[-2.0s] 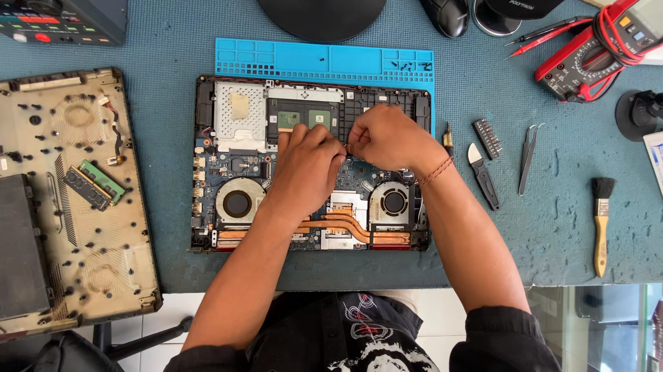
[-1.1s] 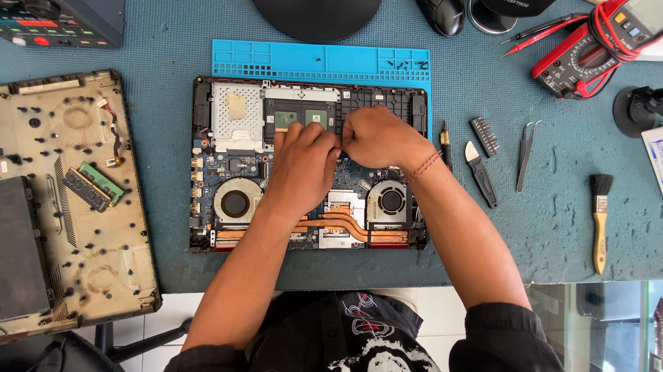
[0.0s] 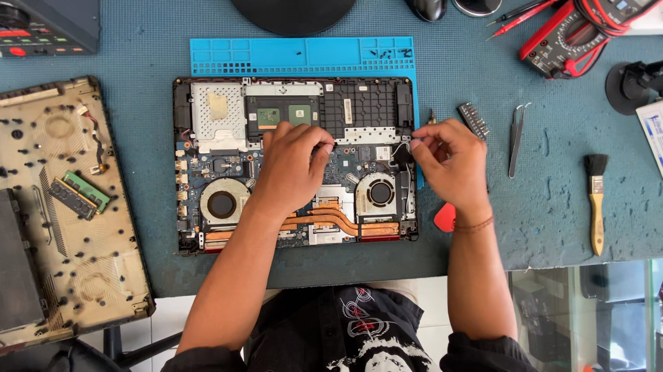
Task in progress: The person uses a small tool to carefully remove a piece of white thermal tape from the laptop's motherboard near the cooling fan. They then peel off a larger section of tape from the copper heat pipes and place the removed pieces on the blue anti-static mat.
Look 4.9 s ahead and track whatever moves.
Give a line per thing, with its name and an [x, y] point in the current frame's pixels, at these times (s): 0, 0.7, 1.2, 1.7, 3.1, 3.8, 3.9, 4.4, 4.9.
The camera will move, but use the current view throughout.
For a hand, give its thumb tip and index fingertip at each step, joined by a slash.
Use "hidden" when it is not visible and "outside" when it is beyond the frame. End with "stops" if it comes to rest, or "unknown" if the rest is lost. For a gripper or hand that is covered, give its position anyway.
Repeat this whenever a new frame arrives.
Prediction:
left hand: [329, 148]/[332, 150] [323, 151]/[334, 142] [311, 152]/[326, 137] [388, 160]/[395, 152] [390, 174]/[390, 162] [392, 173]/[390, 162] stops
right hand: [416, 141]/[416, 135] [400, 152]/[397, 152] [425, 141]/[423, 137] [414, 152]/[416, 147] [406, 152]/[413, 144] [404, 153]/[410, 147] [404, 153]/[407, 145] [404, 155]/[404, 150] [402, 156]/[405, 155]

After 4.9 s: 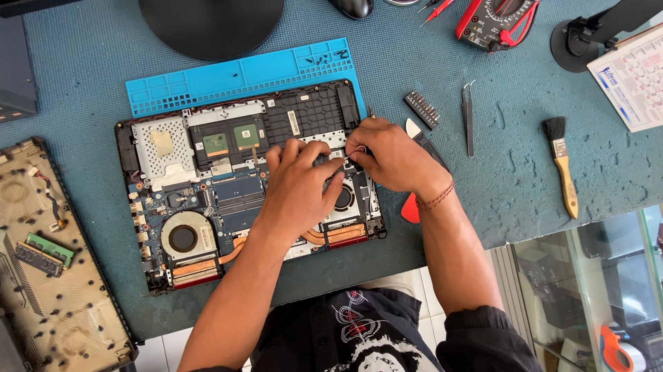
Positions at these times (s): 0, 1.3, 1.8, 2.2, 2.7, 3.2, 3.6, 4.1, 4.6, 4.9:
left hand: [341, 172]/[340, 166] [338, 170]/[339, 157] [329, 171]/[337, 162] [332, 182]/[337, 178] [331, 178]/[339, 174] [336, 169]/[339, 160] [330, 175]/[337, 170] [329, 175]/[339, 171] stops
right hand: [352, 158]/[355, 156] [364, 149]/[352, 139] [358, 146]/[350, 144] [360, 149]/[355, 142] [361, 150]/[354, 131] [364, 142]/[355, 125] [364, 155]/[357, 124] stops

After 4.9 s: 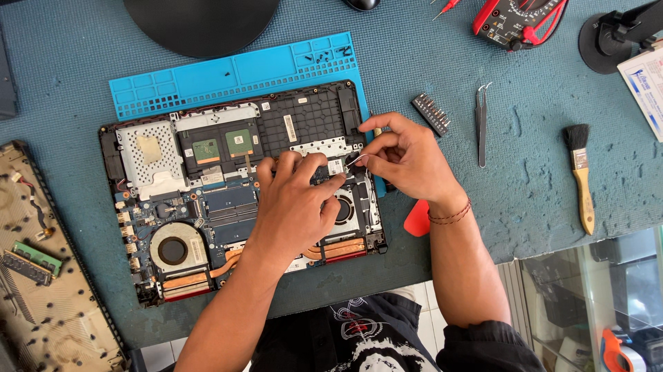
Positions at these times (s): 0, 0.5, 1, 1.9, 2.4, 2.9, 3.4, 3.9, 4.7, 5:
left hand: [325, 193]/[340, 185] [324, 194]/[340, 186] [325, 192]/[339, 185] [335, 191]/[343, 147] [332, 181]/[347, 157] [326, 174]/[342, 158] [327, 173]/[342, 155] [333, 175]/[343, 156] [343, 185]/[343, 161] [330, 173]/[340, 151]
right hand: [370, 165]/[360, 130] [369, 164]/[359, 132] [369, 164]/[359, 134] [365, 171]/[357, 140] [365, 170]/[360, 139] [367, 169]/[361, 141] [366, 169]/[360, 141] [364, 170]/[359, 141] [357, 170]/[354, 159] [366, 160]/[359, 152]

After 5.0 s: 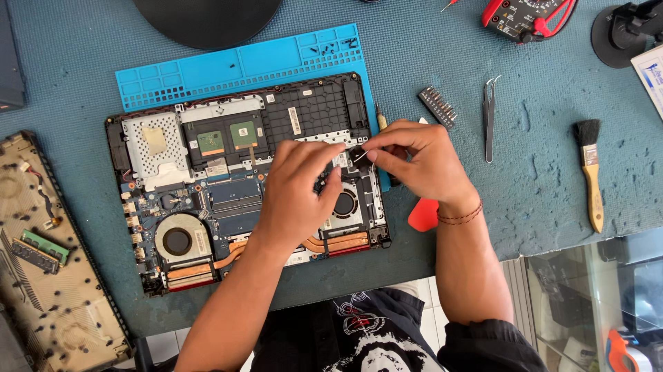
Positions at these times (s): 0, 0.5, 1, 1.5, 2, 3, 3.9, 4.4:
black and red screwdriver: [382, 122] [382, 122] [382, 122] [382, 122] [382, 122] [385, 151] [362, 153] [366, 151]
left hand: [335, 167]/[345, 146] [340, 184]/[342, 174] [338, 187]/[343, 173] [337, 188]/[344, 174] [344, 192]/[342, 176] [341, 191]/[338, 175] [340, 191]/[336, 175] [338, 193]/[342, 174]
right hand: [371, 155]/[364, 147] [366, 149]/[359, 140] [366, 145]/[361, 145] [363, 145]/[360, 144] [425, 147]/[428, 138] [401, 144]/[407, 118] [375, 146]/[369, 135] [379, 143]/[380, 136]

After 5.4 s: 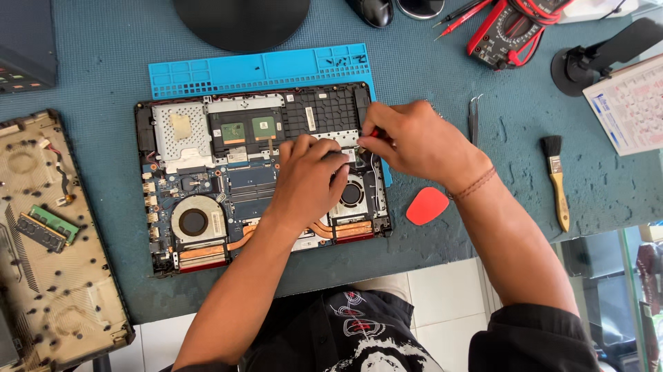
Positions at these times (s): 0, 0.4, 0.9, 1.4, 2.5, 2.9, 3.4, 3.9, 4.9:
right hand: [366, 137]/[374, 134] [370, 139]/[376, 122] [367, 147]/[367, 130] [368, 140]/[374, 127] [375, 143]/[377, 128] [367, 138]/[370, 121] [375, 131]/[374, 118] [373, 140]/[368, 126] [366, 135]/[369, 113]

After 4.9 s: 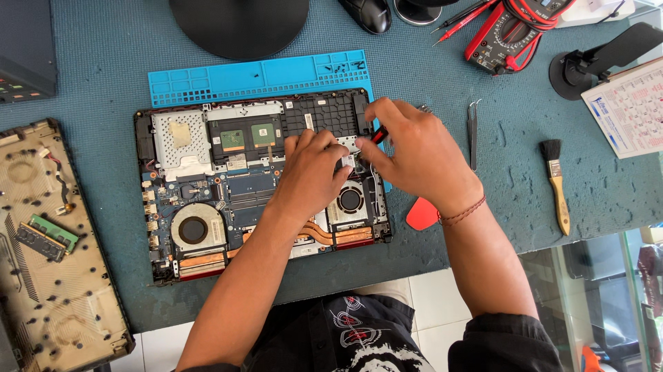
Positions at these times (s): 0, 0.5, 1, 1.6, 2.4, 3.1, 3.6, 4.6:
black and red screwdriver: [378, 135] [381, 140] [398, 138] [390, 135] [389, 141] [390, 164] [371, 158] [375, 151]
left hand: [345, 171]/[345, 159] [346, 171]/[346, 159] [345, 171]/[345, 158] [353, 165]/[346, 149] [343, 153]/[343, 151] [351, 167]/[351, 160] [347, 174]/[344, 159] [346, 170]/[342, 157]
right hand: [366, 142]/[368, 120] [375, 149]/[371, 126] [403, 125]/[411, 115] [401, 113]/[407, 123] [395, 134]/[409, 131] [398, 171]/[408, 163] [361, 168]/[361, 159] [363, 164]/[363, 164]

